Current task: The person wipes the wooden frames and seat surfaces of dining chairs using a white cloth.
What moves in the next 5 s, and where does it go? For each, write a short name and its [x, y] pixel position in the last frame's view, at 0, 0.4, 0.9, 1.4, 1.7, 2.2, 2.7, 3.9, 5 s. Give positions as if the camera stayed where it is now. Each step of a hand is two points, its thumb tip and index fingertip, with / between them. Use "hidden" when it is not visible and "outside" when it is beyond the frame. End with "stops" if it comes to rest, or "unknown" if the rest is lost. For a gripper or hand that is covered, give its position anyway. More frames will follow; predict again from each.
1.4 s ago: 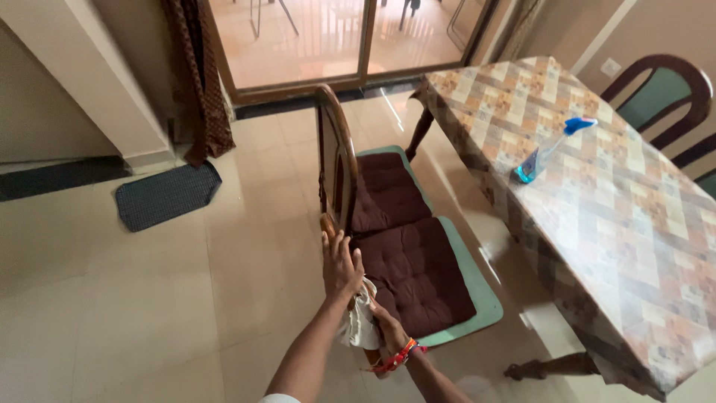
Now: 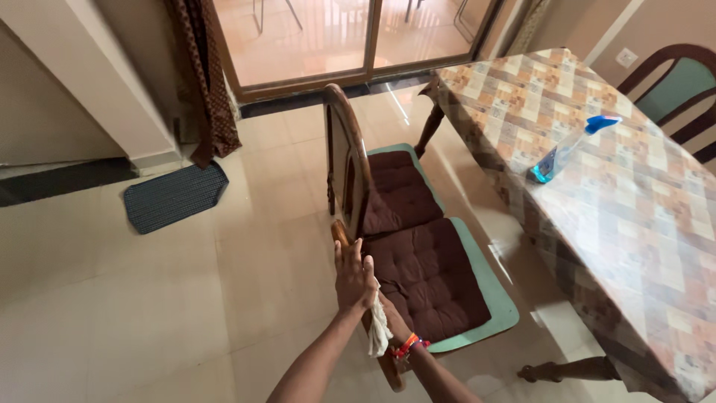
white cloth: [378, 325] [373, 312] [365, 262] [355, 308] [370, 298] [359, 272] [362, 264] [321, 280] [331, 266]
wooden dining chair with brown cushion: [414, 293] [411, 290] [421, 288] [403, 281] [421, 291] [409, 272] [411, 271] [395, 273] [385, 269]
left hand: [368, 258]/[358, 239] [366, 256]/[355, 239] [371, 254]/[362, 235] [356, 249]/[346, 229] [369, 258]/[358, 238] [361, 234]/[353, 213] [363, 242]/[357, 220] [312, 250]/[311, 229] [312, 243]/[309, 228]
right hand: [370, 299]/[365, 279] [357, 287]/[357, 262] [360, 258]/[365, 235] [352, 280]/[347, 260] [353, 275]/[349, 256] [344, 250]/[346, 229] [343, 330]/[341, 308] [322, 265]/[321, 248] [325, 271]/[327, 252]

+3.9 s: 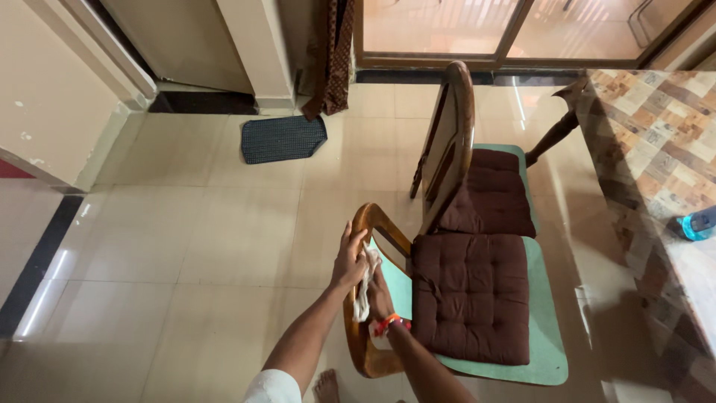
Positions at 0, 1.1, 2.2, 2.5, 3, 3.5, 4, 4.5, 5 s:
white cloth: [365, 285] [379, 272] [374, 258] [370, 275] [378, 277] [377, 300] [370, 265] [383, 306] [369, 261]
wooden dining chair with brown cushion: [447, 300] [435, 294] stops
left hand: [360, 253]/[364, 229] [361, 246]/[362, 229] [362, 241]/[363, 224] stops
right hand: [369, 270]/[372, 250] [370, 276]/[377, 255] [372, 259]/[372, 244] [367, 277]/[374, 256] [378, 271]/[373, 260] [368, 301]/[375, 277] [366, 264]/[372, 245] [377, 299]/[376, 281] [368, 263]/[372, 245]

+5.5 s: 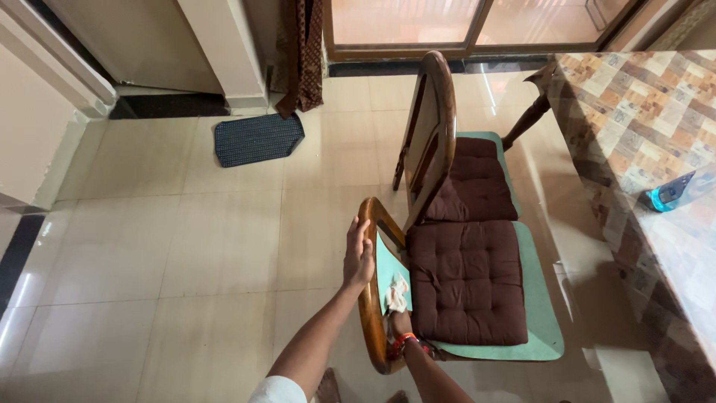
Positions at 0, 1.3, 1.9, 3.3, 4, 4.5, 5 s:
white cloth: [397, 294] [377, 250] [382, 291] [379, 263] [382, 272] [381, 266] [382, 273]
left hand: [367, 238]/[366, 219] [365, 239]/[364, 220] [364, 241]/[367, 224] [371, 243]/[375, 227] [371, 244]/[374, 227] [370, 270]/[367, 241] [367, 263]/[366, 237]
right hand: [393, 289]/[390, 275] [373, 255]/[375, 239] [375, 293]/[381, 271] [377, 266]/[382, 250] [379, 278]/[382, 259] [376, 272]/[382, 254] [382, 278]/[389, 265]

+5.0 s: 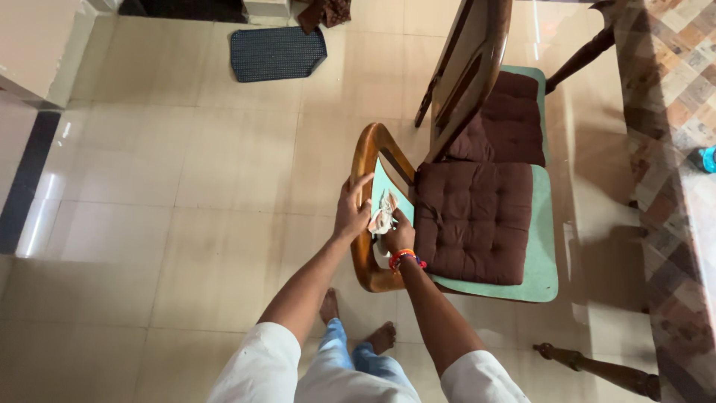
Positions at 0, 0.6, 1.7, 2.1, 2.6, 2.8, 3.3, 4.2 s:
white cloth: [383, 214] [379, 214] [495, 333] [531, 373] [555, 399] [561, 390] [548, 328] [602, 265]
wooden dining chair with brown cushion: [450, 223] [454, 225] [495, 310] [497, 334] [515, 351] [511, 348] [512, 331] [568, 342]
left hand: [368, 201]/[370, 174] [369, 203]/[371, 177] [471, 314]/[473, 286] [514, 361]/[521, 325] [538, 391]/[541, 345] [538, 387]/[550, 342] [517, 329]/[536, 290] [531, 251]/[567, 219]
right hand: [383, 219]/[392, 206] [382, 229]/[387, 207] [490, 350]/[505, 333] [533, 394]/[551, 381] outside outside/[581, 402] [548, 353]/[571, 340] [591, 279]/[623, 268]

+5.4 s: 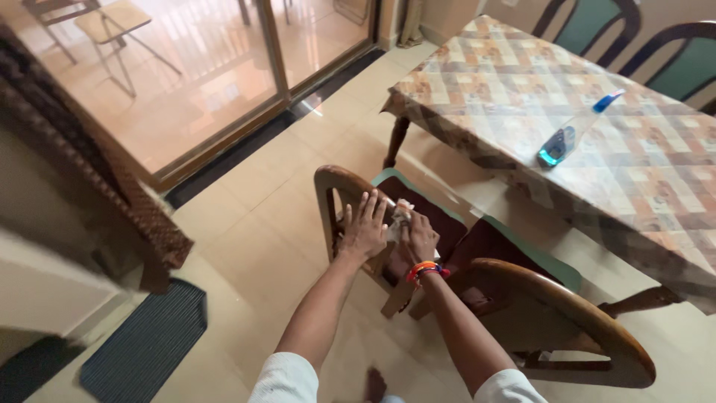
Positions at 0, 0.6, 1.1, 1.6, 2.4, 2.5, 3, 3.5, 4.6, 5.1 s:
white cloth: [401, 221] [383, 197] [387, 203] [383, 208] [361, 176] [358, 173] [378, 199] [375, 196] [403, 218] [349, 169]
left hand: [385, 225]/[382, 197] [372, 181]/[373, 177] [368, 183]/[367, 183] [378, 188]/[372, 185] [342, 170]/[340, 153] [340, 170]/[342, 153] [342, 170]/[342, 157] stops
right hand: [402, 220]/[407, 208] [374, 195]/[382, 180] [399, 188]/[403, 192] [398, 200]/[400, 204] [344, 161]/[351, 159] [336, 159]/[342, 157] [387, 193]/[393, 193] [381, 187]/[388, 185] [404, 215]/[418, 207] [344, 184]/[345, 157]

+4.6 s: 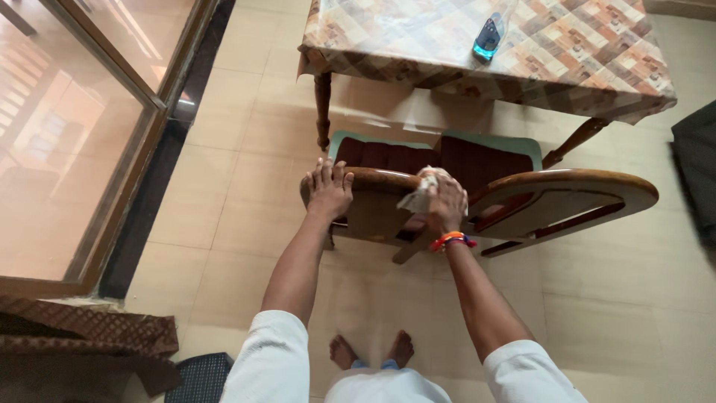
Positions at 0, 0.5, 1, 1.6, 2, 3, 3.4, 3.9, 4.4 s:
white cloth: [427, 193] [364, 176] [435, 194] [393, 180] [357, 173] [361, 184] [360, 186] [343, 192] [340, 192]
left hand: [350, 176]/[340, 160] [350, 180]/[340, 163] [352, 176]/[342, 161] [352, 176]/[342, 162] [378, 183]/[374, 154] [379, 178]/[374, 175] [381, 179]/[373, 178] [335, 171]/[337, 178] [331, 171]/[336, 179]
right hand: [429, 190]/[436, 175] [365, 193]/[355, 166] [441, 203]/[445, 178] [385, 187]/[388, 162] [380, 186]/[384, 147] [412, 178]/[412, 181] [395, 176]/[398, 178] [397, 168]/[404, 171] [399, 165]/[403, 178]

